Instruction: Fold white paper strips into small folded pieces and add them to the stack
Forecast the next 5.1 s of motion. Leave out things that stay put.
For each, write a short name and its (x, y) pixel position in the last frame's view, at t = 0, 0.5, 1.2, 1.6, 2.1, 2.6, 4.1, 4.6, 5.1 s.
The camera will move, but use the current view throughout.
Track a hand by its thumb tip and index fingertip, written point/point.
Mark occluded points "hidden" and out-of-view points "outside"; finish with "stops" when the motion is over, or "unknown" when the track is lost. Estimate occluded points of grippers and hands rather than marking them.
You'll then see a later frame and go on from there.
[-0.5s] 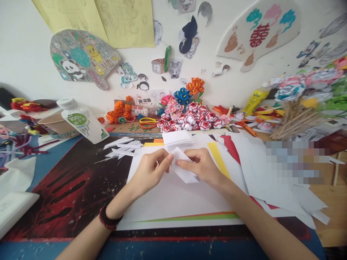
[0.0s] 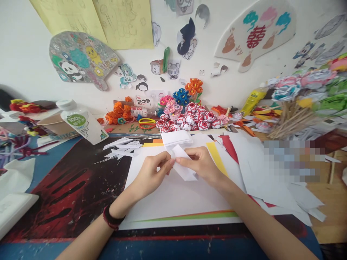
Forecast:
white folded paper piece: (183, 163) (177, 152) (171, 142) (168, 134) (170, 142) (169, 140) (172, 137) stops
left hand: (175, 160)/(170, 172) (169, 153)/(166, 157) (174, 152)/(171, 157) (172, 144)/(169, 150) (161, 153)/(166, 140) (164, 153)/(169, 153) (167, 148)/(167, 149) (166, 147)/(166, 152) (166, 147)/(167, 152)
right hand: (177, 158)/(179, 166) (177, 155)/(178, 143) (176, 147)/(177, 150) (172, 138)/(173, 143) (171, 146)/(175, 154) (170, 146)/(175, 153) (170, 153)/(167, 147) (169, 152)/(167, 149) (168, 149)/(169, 151)

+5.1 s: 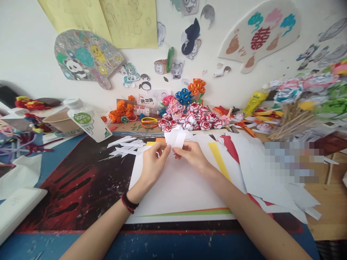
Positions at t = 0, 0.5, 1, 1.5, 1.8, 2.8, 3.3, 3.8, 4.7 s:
white folded paper piece: (176, 138) (175, 138) (176, 137) (177, 139) (177, 146) (174, 157) (174, 156) (174, 156) (174, 159)
left hand: (170, 146)/(170, 151) (169, 146)/(171, 156) (176, 149)/(174, 157) (170, 147)/(171, 154) (166, 148)/(164, 156) (165, 155)/(169, 151) (166, 154)/(168, 153) (166, 153)/(169, 153) (167, 157)/(169, 157)
right hand: (172, 149)/(173, 150) (174, 149)/(175, 151) (176, 146)/(177, 150) (173, 149)/(174, 151) (180, 140)/(178, 143) (181, 157)/(182, 154) (181, 156)/(182, 153) (182, 155)/(179, 154) (181, 157)/(177, 156)

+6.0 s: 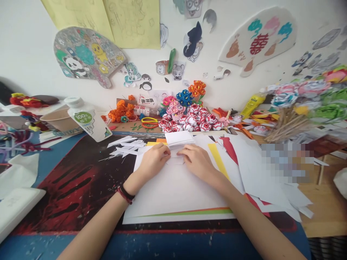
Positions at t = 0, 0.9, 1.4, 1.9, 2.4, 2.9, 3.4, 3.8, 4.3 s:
white folded paper piece: (176, 157) (177, 160) (175, 156) (178, 149) (174, 160) (174, 161) stops
left hand: (169, 156)/(169, 156) (173, 155)/(171, 160) (165, 143)/(167, 146) (174, 151)/(172, 156) (168, 160)/(165, 163) (167, 159)/(168, 159) (169, 159)/(170, 159) (171, 163)/(173, 159) (172, 162)/(171, 162)
right hand: (186, 156)/(178, 156) (183, 157)/(183, 160) (180, 157)/(179, 157) (179, 154)/(177, 152) (181, 162)/(184, 163) (182, 162)/(181, 159) (182, 163)/(179, 158) (182, 162)/(181, 159) (182, 161)/(182, 161)

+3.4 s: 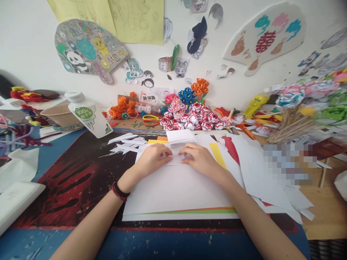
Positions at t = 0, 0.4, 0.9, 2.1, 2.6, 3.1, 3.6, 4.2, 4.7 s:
left hand: (170, 157)/(171, 157) (172, 161)/(174, 157) (173, 160)/(172, 160) (170, 162)/(174, 161) (169, 163)/(171, 164) (163, 164)/(167, 165) (170, 160)/(171, 162) (171, 161)/(172, 159) (171, 160)/(171, 159)
right hand: (183, 161)/(180, 156) (183, 160)/(182, 157) (183, 159)/(183, 160) (185, 160)/(186, 165) (188, 163)/(187, 167) (190, 160)/(186, 162) (185, 156)/(184, 158) (188, 160)/(186, 158) (190, 157)/(187, 157)

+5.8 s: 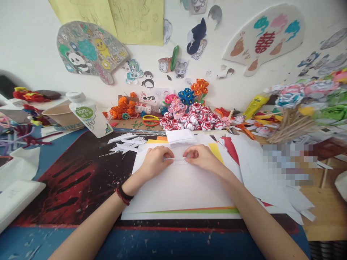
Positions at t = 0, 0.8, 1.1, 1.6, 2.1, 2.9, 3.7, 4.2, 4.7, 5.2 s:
white folded paper piece: (178, 160) (179, 159) (178, 159) (177, 159) (177, 161) (177, 162) (178, 159) (174, 146) (178, 142) (182, 142)
left hand: (170, 160)/(172, 158) (167, 160)/(166, 166) (169, 162)/(169, 166) (169, 162)/(167, 166) (169, 162)/(165, 167) (171, 160)/(173, 165) (173, 158)/(171, 165) (158, 144)/(158, 148) (167, 139)/(168, 135) (179, 140)/(177, 136)
right hand: (187, 160)/(184, 157) (192, 158)/(188, 164) (184, 161)/(183, 163) (185, 160)/(183, 164) (182, 163)/(182, 162) (182, 162)/(182, 167) (185, 159)/(182, 159) (189, 152)/(187, 150) stops

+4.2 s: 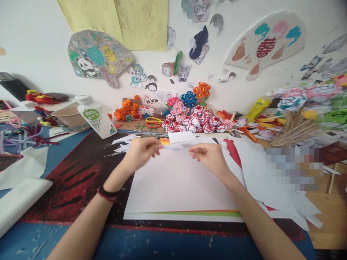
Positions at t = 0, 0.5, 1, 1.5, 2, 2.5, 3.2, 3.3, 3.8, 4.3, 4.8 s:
white folded paper piece: (177, 147) (181, 144) (184, 144) (184, 145) (184, 143) (179, 139) (184, 142) (183, 143) (175, 155) stops
left hand: (161, 145)/(161, 150) (169, 140)/(171, 137) (181, 142)/(179, 138) (180, 138)/(179, 136) (179, 132)/(179, 135) (169, 143)/(170, 142) (181, 156)/(182, 148) (178, 150)/(177, 150) (176, 145)/(178, 146) (175, 141)/(175, 152) (175, 144)/(175, 152)
right hand: (191, 153)/(189, 152) (193, 152)/(188, 151) (193, 153)/(188, 153) (192, 153)/(188, 153) (194, 148)/(189, 145) (178, 142)/(179, 151) (182, 142)/(178, 148) (181, 143)/(177, 150) (177, 149)/(170, 155) (174, 151)/(174, 160) (181, 144)/(178, 146)

